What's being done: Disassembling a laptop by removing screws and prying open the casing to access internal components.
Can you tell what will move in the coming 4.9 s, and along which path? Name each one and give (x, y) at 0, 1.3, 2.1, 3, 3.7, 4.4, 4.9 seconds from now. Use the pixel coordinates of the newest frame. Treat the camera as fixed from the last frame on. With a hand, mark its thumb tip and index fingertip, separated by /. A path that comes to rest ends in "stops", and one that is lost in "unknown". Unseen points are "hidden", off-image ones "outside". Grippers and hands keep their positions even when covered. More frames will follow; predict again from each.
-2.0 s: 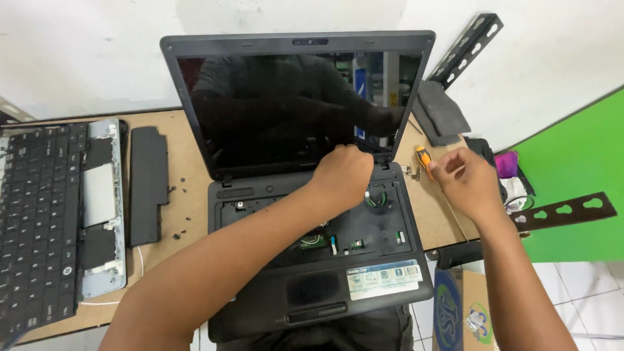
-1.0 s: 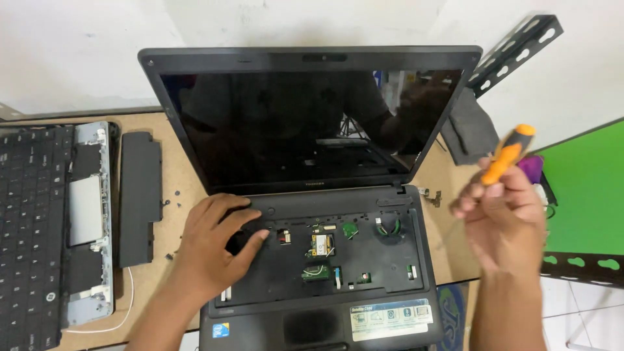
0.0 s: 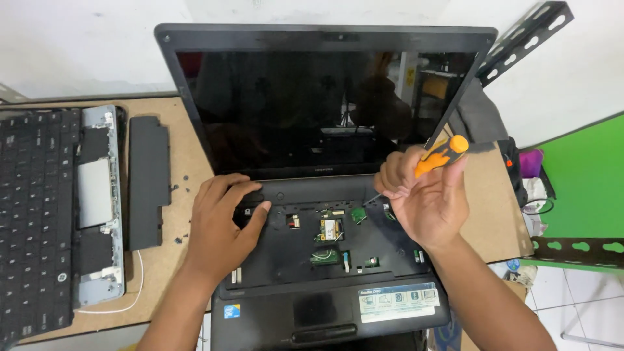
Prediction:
orange and black screwdriver: (429, 163) (423, 176) (419, 175) (421, 181) (376, 200) (416, 156) (438, 159)
left hand: (265, 202)/(260, 187) (263, 205)/(260, 194) (403, 205)/(424, 181) (444, 172)/(458, 163) (421, 177)/(398, 197) (419, 165)/(421, 190) (439, 159)/(429, 168)
right hand: (469, 161)/(406, 189) (457, 158)/(421, 200) (407, 185)/(392, 177) (394, 183)/(398, 177) (401, 193)/(409, 179) (415, 190)/(419, 199) (419, 187)/(430, 202)

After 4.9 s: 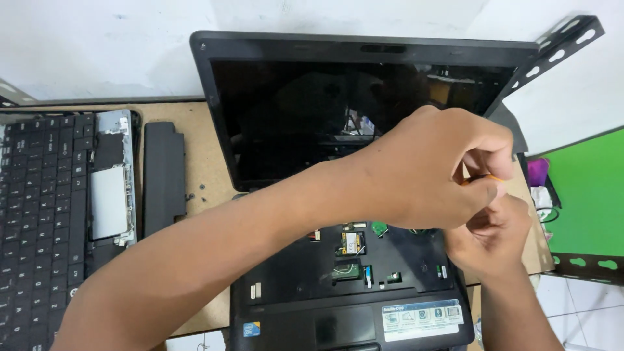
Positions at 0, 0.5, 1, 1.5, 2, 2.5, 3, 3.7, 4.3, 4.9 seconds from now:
orange and black screwdriver: (478, 179) (469, 179) (459, 200) (465, 204) (466, 183) (474, 189) (463, 193) (464, 181) (447, 195) (446, 198)
left hand: (490, 184)/(479, 193) (494, 187)/(461, 173) (512, 206)/(472, 205) (517, 188)/(498, 199) (496, 191)/(475, 179) (542, 207)/(521, 208) (515, 216)/(473, 209) (505, 210)/(486, 185) (515, 197)/(456, 175) (499, 183)/(449, 183)
right hand: (448, 204)/(460, 221) (458, 217)/(478, 231) (446, 212)/(460, 223) (439, 197)/(446, 206) (431, 208)/(432, 218) (451, 194)/(448, 196) (437, 197)/(444, 193) (424, 198)/(436, 202) (418, 201)/(433, 208) (411, 214)/(436, 212)

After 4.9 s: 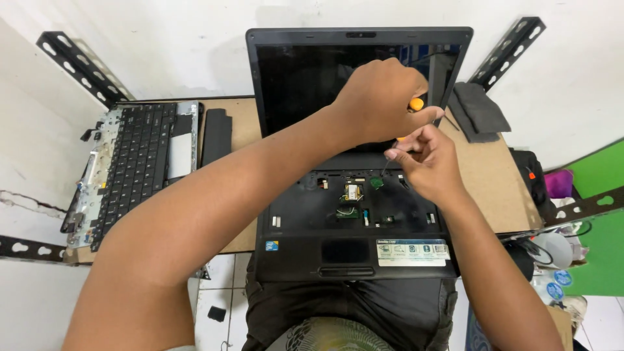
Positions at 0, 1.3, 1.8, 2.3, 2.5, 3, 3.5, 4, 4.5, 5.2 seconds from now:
orange and black screwdriver: (407, 129) (412, 138) (407, 138) (428, 113) (422, 116) (421, 117) (433, 118) (430, 116) (433, 116) (448, 128)
left hand: (440, 112)/(397, 104) (450, 120)/(423, 102) (446, 118)/(421, 103) (449, 124)/(442, 103) (441, 129)/(433, 109) (440, 125)/(439, 104) (358, 173)/(374, 157) (370, 193)/(374, 181) (321, 169)/(324, 167) (226, 181)/(238, 187)
right hand: (388, 151)/(406, 147) (390, 152)/(402, 139) (391, 152)/(394, 149) (395, 150)/(397, 143) (393, 153)/(393, 146) (393, 153)/(394, 147) (398, 145)/(406, 144) (393, 146)/(403, 147) (391, 149)/(398, 146) (403, 159)/(410, 161)

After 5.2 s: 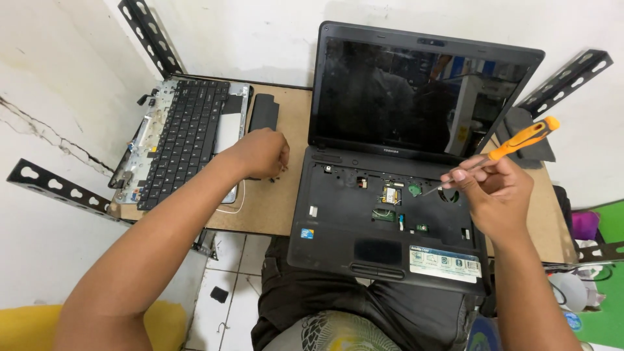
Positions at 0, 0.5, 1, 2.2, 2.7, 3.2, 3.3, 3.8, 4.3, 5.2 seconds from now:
orange and black screwdriver: (511, 146) (512, 151) (509, 153) (369, 120) (363, 133) (351, 131) (351, 128) (351, 128) (355, 117) (368, 128)
left hand: (270, 165)/(280, 173) (293, 174)/(293, 174) (279, 165)/(281, 175) (317, 152)/(324, 151) (327, 139)/(337, 124) (369, 114)/(378, 105) (369, 113)/(376, 106) (370, 105)/(356, 116) (373, 114)/(357, 104) (392, 127)/(401, 121)
right hand: (456, 170)/(463, 173) (455, 174)/(464, 178) (454, 177)/(462, 179) (350, 145)/(353, 132) (346, 153)/(346, 152) (349, 154)/(349, 154) (345, 153)/(346, 150) (356, 150)/(361, 161) (344, 152)/(346, 159) (349, 147)/(354, 157)

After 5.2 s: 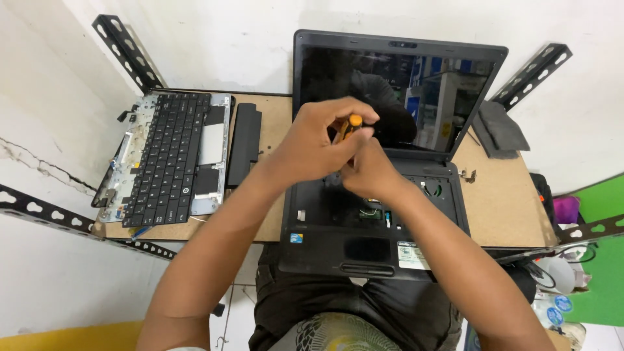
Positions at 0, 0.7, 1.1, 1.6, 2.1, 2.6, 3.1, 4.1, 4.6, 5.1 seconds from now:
orange and black screwdriver: (348, 131) (339, 135) (345, 135) (340, 141) (334, 138) (328, 136) (333, 137) (342, 131) stops
left hand: (369, 129)/(377, 123) (372, 129)/(350, 123) (356, 133)/(360, 119) (339, 141)/(371, 126) (344, 147)/(364, 123) (359, 141)/(358, 105) (352, 137)/(332, 104) (347, 135)/(365, 103) (348, 134)/(366, 103) (352, 136)/(360, 111)
right hand: (332, 150)/(338, 160) (332, 161)/(333, 169) (327, 169)/(334, 172) (324, 169)/(330, 172) (326, 169)/(325, 173) (324, 168)/(323, 170) (327, 168)/(331, 177) (324, 171)/(326, 176) stops

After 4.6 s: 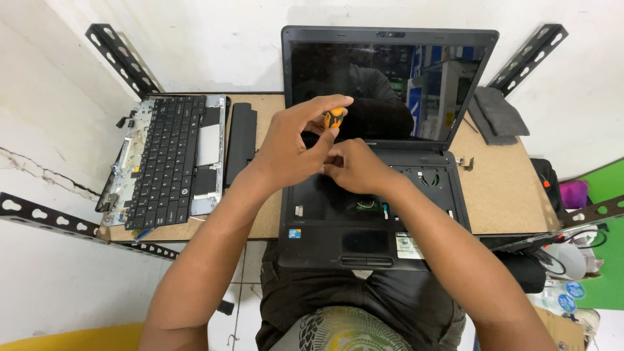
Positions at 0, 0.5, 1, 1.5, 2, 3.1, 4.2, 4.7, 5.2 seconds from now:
orange and black screwdriver: (331, 123) (331, 126) (344, 125) (331, 123) (328, 126) (337, 120) (339, 122) (333, 121) (323, 123)
left hand: (337, 126)/(352, 94) (341, 128)/(348, 102) (349, 126)/(357, 100) (344, 127)/(345, 92) (353, 134)/(348, 92) (350, 125)/(358, 98) (347, 125)/(359, 99) (339, 122)/(352, 89) (341, 130)/(333, 116)

